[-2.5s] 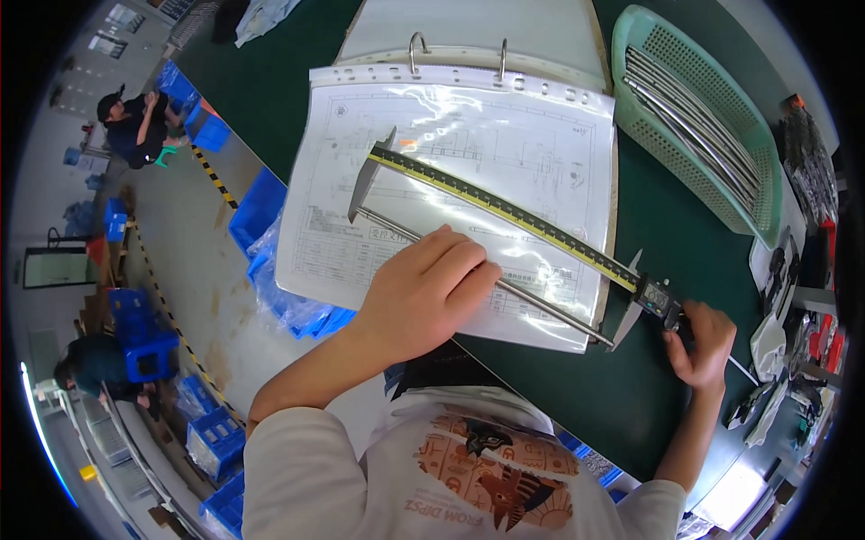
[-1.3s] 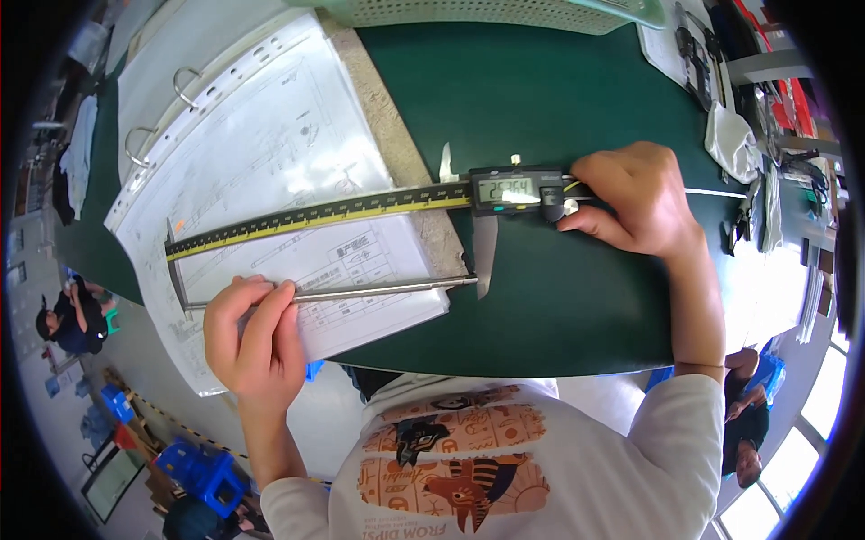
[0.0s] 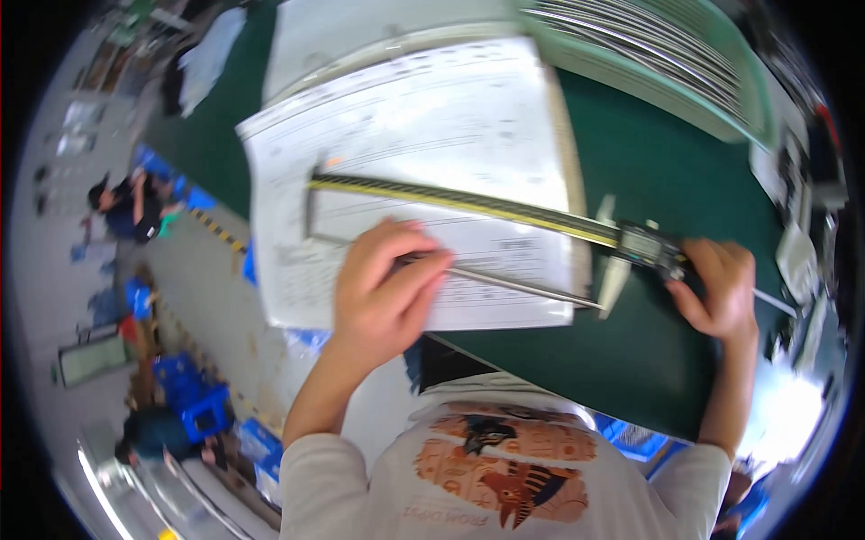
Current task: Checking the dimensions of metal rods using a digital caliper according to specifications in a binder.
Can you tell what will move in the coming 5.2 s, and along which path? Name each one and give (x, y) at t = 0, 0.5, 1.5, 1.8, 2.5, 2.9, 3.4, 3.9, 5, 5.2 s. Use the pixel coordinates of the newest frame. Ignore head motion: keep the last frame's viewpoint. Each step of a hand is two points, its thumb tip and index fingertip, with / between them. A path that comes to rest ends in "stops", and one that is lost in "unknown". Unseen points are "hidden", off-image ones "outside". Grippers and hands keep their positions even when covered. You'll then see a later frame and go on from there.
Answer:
long digital caliper: (500, 209) (477, 190) (513, 219) (512, 216) (511, 217) (504, 215) (488, 199) (495, 214) (510, 222) (507, 223)
steel rod: (453, 270) (431, 264) (452, 275) (449, 273) stops
left hand: (437, 274)/(444, 260) (442, 269)/(443, 262) (419, 285)/(422, 253) (417, 283)/(420, 251) (416, 281)/(420, 253) (410, 271)/(420, 259) (446, 269)/(447, 263) (428, 271)/(430, 262) (407, 278)/(417, 254) (409, 276)/(419, 259)
right hand: (663, 284)/(683, 250) (673, 271)/(685, 240) (649, 285)/(672, 262) (647, 285)/(671, 257) (649, 286)/(669, 254) (649, 280)/(668, 254) (669, 286)/(682, 256) (659, 289)/(676, 261) (645, 296)/(666, 263) (645, 292)/(663, 256)

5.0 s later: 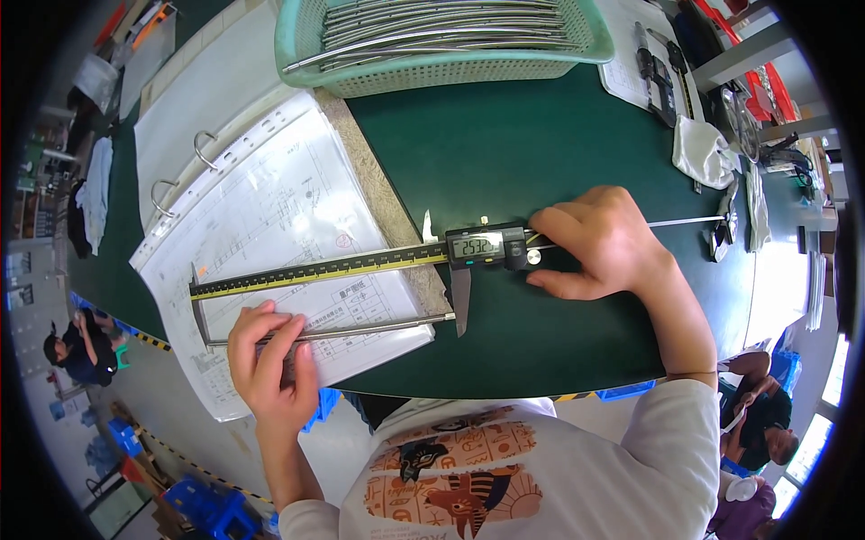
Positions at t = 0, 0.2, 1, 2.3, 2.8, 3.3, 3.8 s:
long digital caliper: (368, 262) (367, 263) (371, 270) (373, 259) (362, 228) (362, 225) (365, 233)
steel rod: (328, 333) (325, 333) (379, 42) (393, 52) stops
steel rod: hidden hidden hidden (317, 175) (331, 314) stops
left hand: (300, 346)/(298, 323) (302, 344)/(301, 326) (359, 54)/(360, 47) (303, 189)/(315, 162) (330, 322)/(328, 313) (324, 327)/(329, 320) (322, 329)/(323, 325)
right hand: (535, 273)/(545, 231) (533, 270)/(540, 226) (497, 279)/(499, 226) (513, 265)/(534, 226) (554, 245)/(542, 190) (558, 241)/(549, 192) (562, 249)/(550, 202)

